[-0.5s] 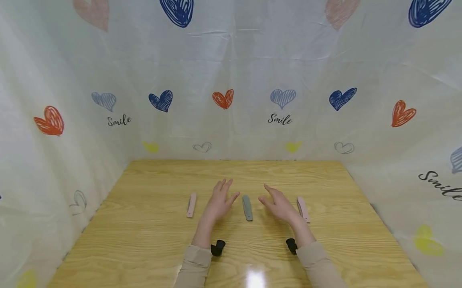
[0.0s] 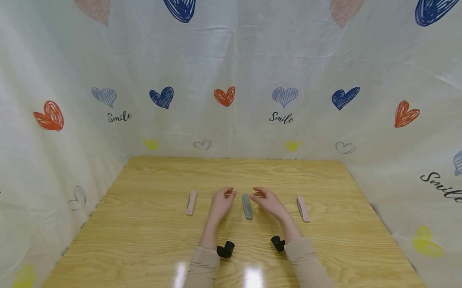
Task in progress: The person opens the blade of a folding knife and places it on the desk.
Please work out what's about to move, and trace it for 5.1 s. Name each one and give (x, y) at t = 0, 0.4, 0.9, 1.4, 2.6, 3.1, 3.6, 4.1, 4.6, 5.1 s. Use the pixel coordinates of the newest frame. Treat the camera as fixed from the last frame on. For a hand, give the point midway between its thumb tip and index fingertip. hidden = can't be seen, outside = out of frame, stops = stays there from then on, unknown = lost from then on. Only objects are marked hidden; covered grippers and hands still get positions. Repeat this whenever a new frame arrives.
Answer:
left hand: (233, 191) (236, 201) (240, 204) (241, 204) (240, 197) (242, 197) (241, 197) (238, 194) (231, 193) (226, 192)
right hand: (250, 193) (246, 197) (247, 198) (247, 197) (246, 193) (247, 192) (249, 193) (254, 191) (258, 191) (262, 190)

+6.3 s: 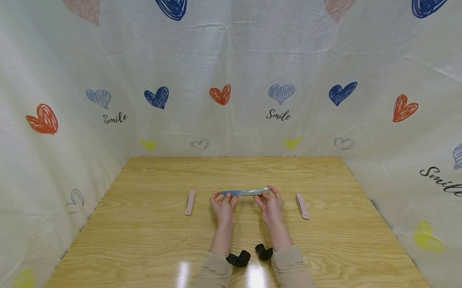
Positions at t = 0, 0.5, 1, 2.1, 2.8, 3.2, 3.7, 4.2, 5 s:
left hand: (222, 194) (220, 194) (221, 192) (223, 197) (224, 198) (224, 199) (224, 198) (221, 195) (187, 198)
right hand: (264, 190) (264, 189) (264, 189) (262, 193) (262, 195) (262, 195) (262, 194) (246, 193) (195, 202)

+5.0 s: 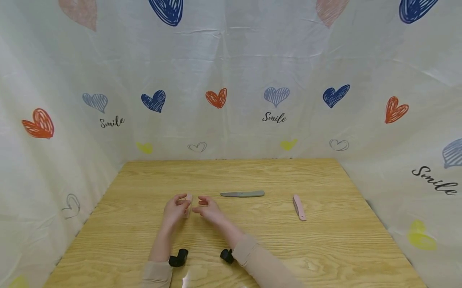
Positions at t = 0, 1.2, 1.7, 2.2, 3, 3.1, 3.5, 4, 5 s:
pink folding knife: (188, 205) (187, 207) (195, 206) (218, 200) (240, 204) (241, 205) (241, 207) (241, 207) (243, 210)
left hand: (184, 201) (178, 207) (187, 204) (211, 197) (236, 199) (237, 200) (236, 200) (236, 200) (232, 198)
right hand: (192, 205) (189, 203) (196, 201) (217, 194) (239, 196) (239, 196) (239, 198) (238, 197) (245, 194)

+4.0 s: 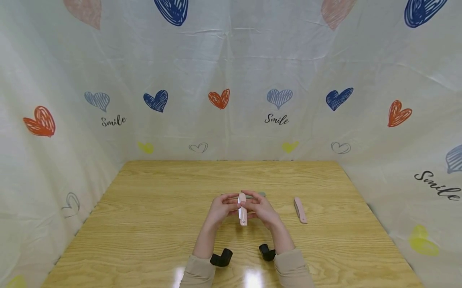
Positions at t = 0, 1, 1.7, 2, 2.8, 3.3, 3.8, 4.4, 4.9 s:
pink folding knife: (243, 209) (244, 212) (245, 203) (245, 199) (243, 197) (242, 196) (244, 196) (246, 194) (245, 199)
left hand: (238, 202) (233, 199) (225, 192) (222, 193) (219, 198) (218, 198) (219, 197) (220, 196) (221, 205)
right hand: (240, 198) (247, 196) (259, 192) (262, 192) (262, 197) (263, 196) (262, 195) (265, 197) (264, 203)

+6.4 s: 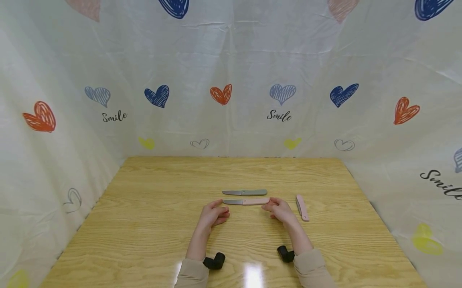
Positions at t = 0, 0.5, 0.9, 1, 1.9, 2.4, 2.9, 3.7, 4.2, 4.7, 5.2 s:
pink folding knife: (302, 207) (302, 207) (302, 207) (302, 207) (303, 208) (302, 209) (301, 205) (272, 204) (257, 213) (251, 217) (250, 215)
left hand: (222, 206) (229, 204) (255, 197) (263, 196) (298, 205) (298, 205) (296, 201) (272, 199) (254, 208) (248, 211) (246, 210)
right hand: (266, 203) (272, 198) (291, 195) (296, 195) (308, 203) (308, 206) (304, 203) (274, 197) (257, 204) (250, 207) (248, 206)

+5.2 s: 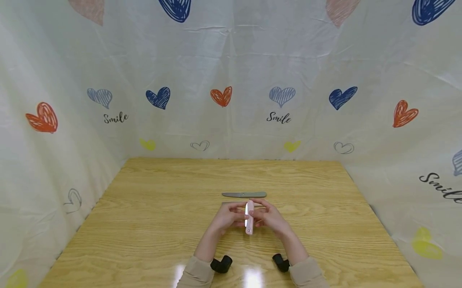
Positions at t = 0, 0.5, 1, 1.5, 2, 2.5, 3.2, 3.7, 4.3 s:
pink folding knife: (249, 217) (250, 215) (250, 215) (250, 214) (248, 210) (248, 205) stops
left hand: (246, 211) (246, 209) (243, 207) (238, 202) (231, 198) (227, 196) (225, 200) stops
right hand: (248, 208) (250, 205) (253, 204) (258, 201) (262, 201) (267, 200) (267, 203) stops

